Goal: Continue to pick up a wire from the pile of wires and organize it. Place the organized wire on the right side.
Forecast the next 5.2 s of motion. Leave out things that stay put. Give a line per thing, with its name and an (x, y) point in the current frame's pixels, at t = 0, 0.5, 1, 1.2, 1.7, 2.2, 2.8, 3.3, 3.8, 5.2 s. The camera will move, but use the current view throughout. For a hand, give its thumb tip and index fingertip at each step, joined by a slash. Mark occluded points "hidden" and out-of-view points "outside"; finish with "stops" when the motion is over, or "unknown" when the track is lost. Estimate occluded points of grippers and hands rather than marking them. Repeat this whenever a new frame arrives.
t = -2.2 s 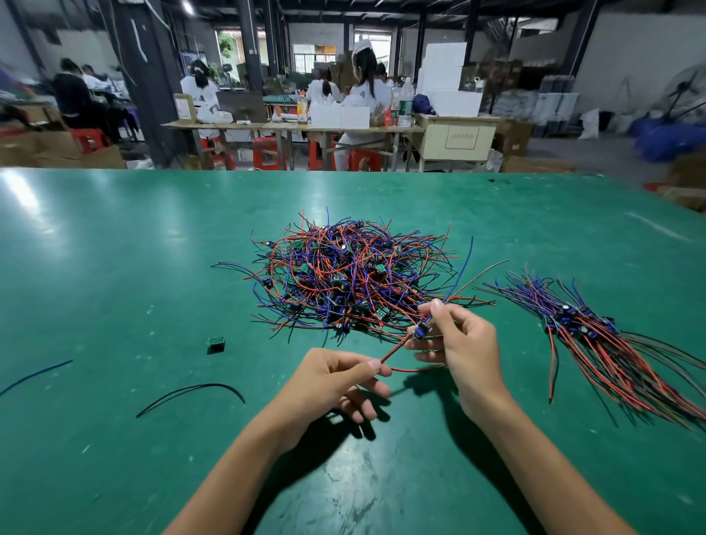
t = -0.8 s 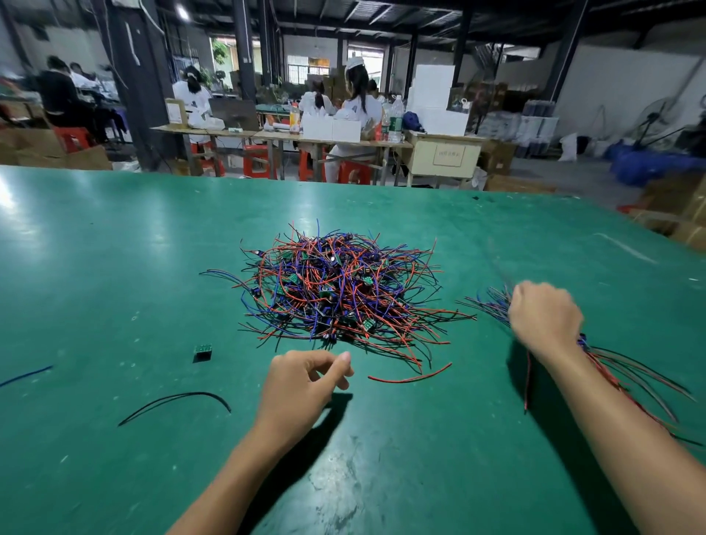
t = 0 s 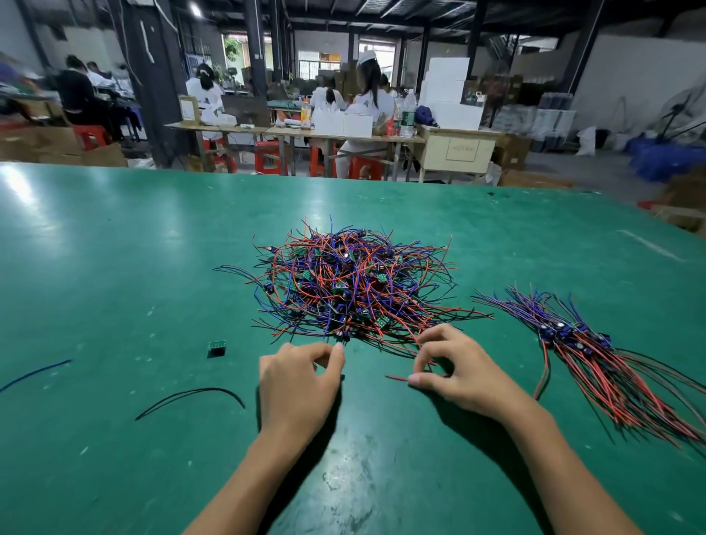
loose red wire: (404, 379) (391, 354) (168, 378) (183, 410) stops
small circuit board with red, black and blue wires: hidden hidden (343, 337) (343, 337) (339, 349) (356, 349) (379, 334) (410, 326) (362, 382) (364, 419)
left hand: (340, 342)/(342, 360) (363, 347)/(365, 351) (219, 304)/(213, 299) (199, 295)/(229, 289) (307, 325)/(321, 330) (361, 354)/(365, 365) (361, 348)/(368, 361) (352, 355)/(362, 344) (373, 366)/(385, 374) (389, 403)/(395, 415)
right hand: (404, 383)/(412, 377) (368, 354)/(375, 361) (433, 340)/(433, 339) (437, 326)/(439, 332) (406, 351)/(404, 349) (421, 322)/(419, 315) (397, 317)/(394, 336) (427, 308)/(417, 319) (374, 347)/(369, 360) (424, 332)/(409, 331)

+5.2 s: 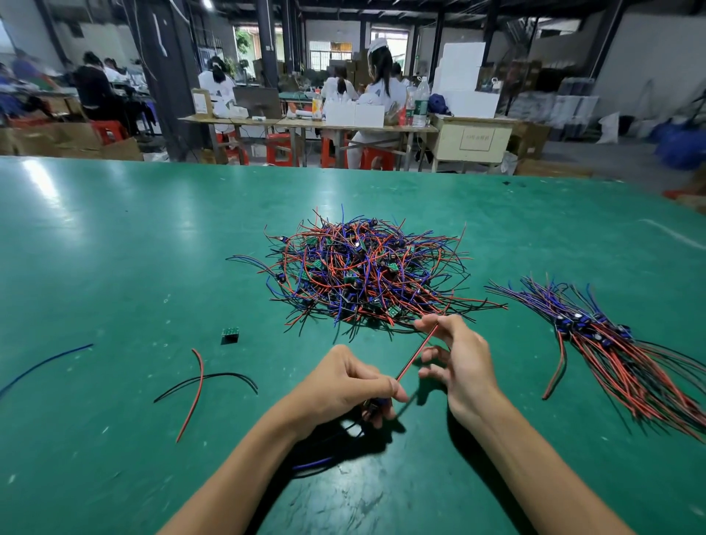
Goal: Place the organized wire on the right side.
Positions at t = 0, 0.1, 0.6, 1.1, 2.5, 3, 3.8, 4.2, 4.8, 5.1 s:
small circuit board with red, black and blue wires: (375, 406) (378, 404) (349, 329) (386, 326) (376, 366) (374, 366) (379, 370) (385, 379) (400, 407) (393, 389)
left hand: (400, 390)/(406, 401) (401, 387)/(408, 400) (343, 312)/(356, 314) (374, 333)/(373, 326) (379, 341)/(392, 347) (375, 342)/(384, 344) (378, 346)/(390, 350) (386, 357)/(397, 374) (411, 386)/(419, 403) (399, 368)/(413, 381)
right hand: (436, 321)/(420, 320) (439, 321)/(425, 318) (354, 357)/(364, 335) (402, 312)/(389, 316) (384, 329)/(371, 331) (383, 330)/(381, 335) (382, 333)/(372, 332) (392, 335)/(370, 347) (444, 317)/(431, 315) (444, 296)/(414, 309)

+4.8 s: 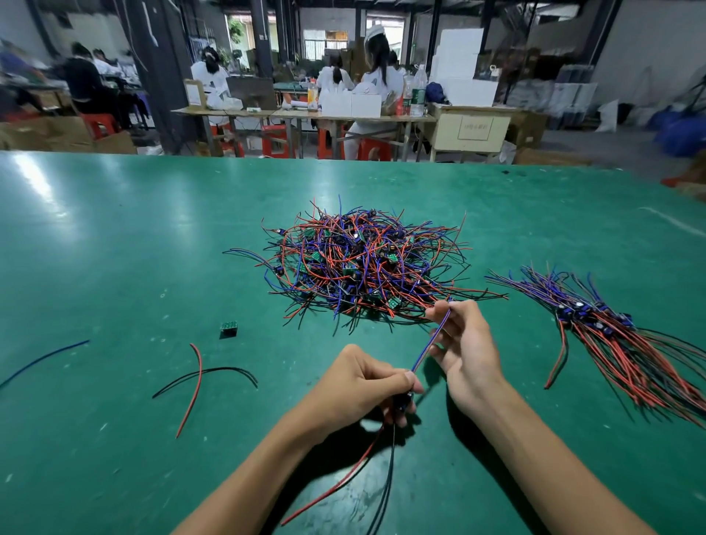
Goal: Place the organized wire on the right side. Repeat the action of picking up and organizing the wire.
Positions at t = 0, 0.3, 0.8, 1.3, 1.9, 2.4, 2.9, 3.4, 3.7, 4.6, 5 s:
small circuit board with red, black and blue wires: (402, 398) (394, 381) (401, 335) (406, 321) (413, 312) (419, 314) (503, 303) (603, 325) hidden hidden hidden
small circuit board with blue and brown wires: hidden hidden hidden hidden hidden hidden hidden hidden hidden (411, 313) (386, 315)
left hand: (413, 378)/(421, 395) (401, 360)/(415, 373) (390, 353)/(393, 344) (374, 331)/(375, 340) (366, 322)/(370, 340) (373, 334)/(371, 337) (385, 344)/(377, 349) (377, 345)/(372, 355) (374, 343)/(369, 354) (378, 344)/(371, 355) (376, 335)/(371, 311)
right hand: (445, 307)/(432, 306) (445, 287)/(415, 300) (423, 294)/(408, 302) (437, 290)/(423, 294) (448, 284)/(439, 298) (451, 286)/(438, 287) (528, 254)/(509, 255) (538, 279)/(562, 275) (398, 309)/(405, 301) (414, 319)/(425, 311) (387, 324)/(398, 314)

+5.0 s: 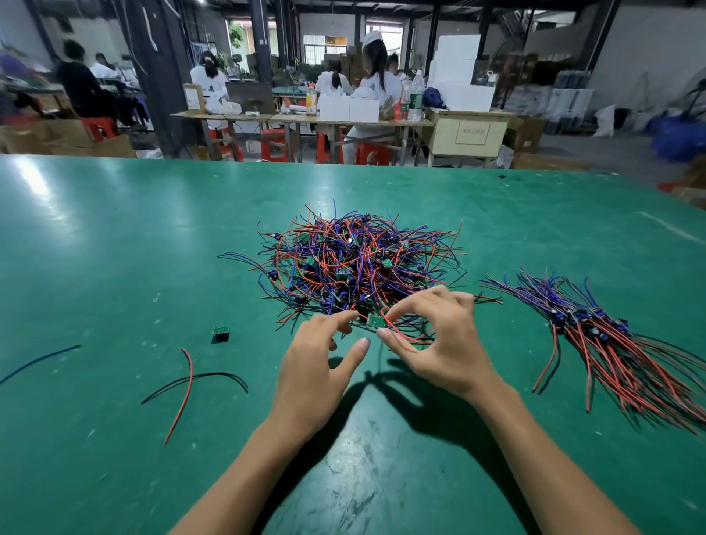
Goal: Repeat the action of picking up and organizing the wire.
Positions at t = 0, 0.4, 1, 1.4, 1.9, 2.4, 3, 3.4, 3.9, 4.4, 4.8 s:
small circuit board with blue and brown wires: (374, 321) (332, 306) (224, 320) (224, 323) (207, 317) stops
small circuit board with red, black and blue wires: (272, 275) (272, 275) (272, 275) (272, 275) (272, 275) (270, 284) (356, 300) (352, 320) (361, 331) (354, 322) (348, 316)
left hand: (367, 341)/(363, 316) (328, 304)/(342, 308) (235, 282)/(228, 287) (197, 345)/(217, 313) (259, 296)/(272, 270) (273, 285)/(276, 286) (351, 298)/(358, 286) (341, 326)/(368, 298) (364, 343)/(360, 311) (357, 331)/(358, 311) (355, 331)/(353, 307)
right hand: (378, 329)/(390, 319) (378, 320)/(383, 321) (402, 314)/(420, 345) (385, 344)/(385, 331) (388, 340)/(391, 333) (389, 338)/(388, 336) (348, 329)/(343, 338) (358, 322)/(350, 317) (372, 329)/(374, 331) (377, 321)/(377, 320) (360, 340)/(364, 301)

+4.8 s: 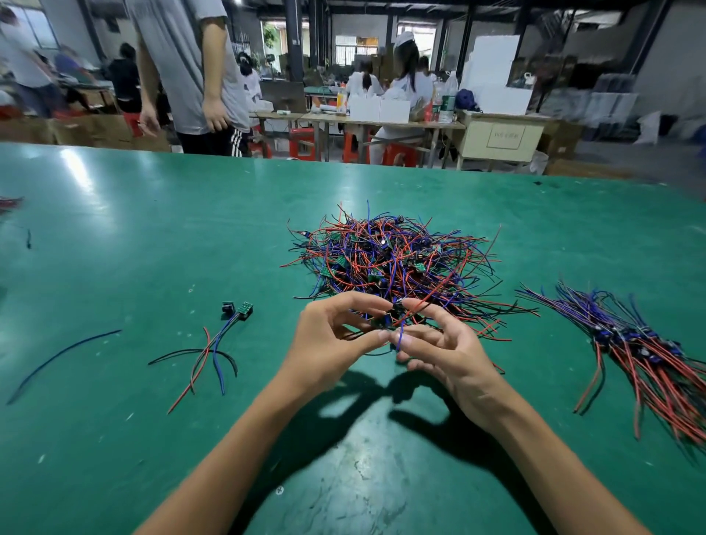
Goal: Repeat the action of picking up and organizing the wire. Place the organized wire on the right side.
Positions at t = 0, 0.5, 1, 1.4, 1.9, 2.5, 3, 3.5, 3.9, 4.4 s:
small circuit board with red, black and blue wires: (387, 320) (377, 310) (350, 283) (395, 310) (423, 319) (390, 371) (381, 367) (378, 363) (383, 370) (369, 359)
small circuit board with red, black and blue wires: (398, 310) (433, 327) (468, 347) stops
left hand: (390, 335)/(389, 310) (377, 320)/(376, 301) (356, 292)/(348, 281) (394, 328)/(387, 309) (380, 335)/(383, 342) (407, 363)/(411, 357) (401, 347)/(405, 348) (399, 347)/(401, 347) (405, 356)/(409, 356) (391, 348)/(392, 347)
right hand: (396, 345)/(399, 305) (420, 319)/(433, 308) (504, 289)/(522, 268) (416, 310)/(404, 302) (455, 295)/(452, 295) (412, 315)/(396, 312) (405, 319)/(385, 316) (399, 329)/(373, 333) (439, 316)/(419, 317) (453, 307)/(426, 306)

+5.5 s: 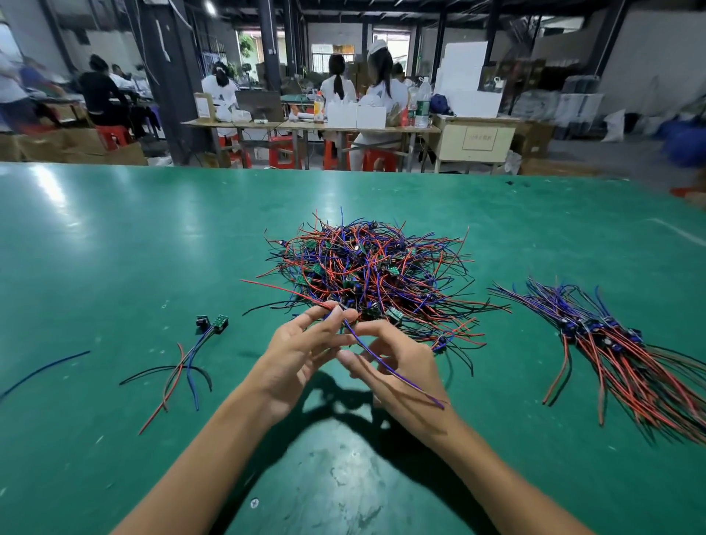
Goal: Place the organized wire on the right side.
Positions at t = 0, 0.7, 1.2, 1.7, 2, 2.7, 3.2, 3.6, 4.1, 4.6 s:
small circuit board with red, black and blue wires: (341, 314) (374, 356) (362, 363) (373, 387) (371, 382) (439, 311) (430, 329) (491, 304) hidden hidden
small circuit board with red, black and blue wires: (440, 344) (440, 344) (440, 344) (440, 344) (440, 344) (440, 344) (440, 344) (440, 344) (440, 344) (411, 364)
left hand: (341, 313)/(340, 306) (377, 336)/(388, 346) (371, 347)/(379, 353) (384, 376)/(389, 388) (379, 368)/(389, 380) (388, 359)/(393, 360) (390, 373)/(387, 364) (378, 345)/(385, 346) (372, 360)/(383, 349) (347, 336)/(358, 340)
right hand: (342, 352)/(351, 337) (375, 324)/(380, 344) (377, 328)/(357, 340) (429, 311)/(410, 312) (440, 296)/(422, 301) (465, 284)/(440, 289) (454, 296)/(447, 296) (497, 259)/(472, 257) (515, 303)/(515, 292) (437, 361)/(413, 329)

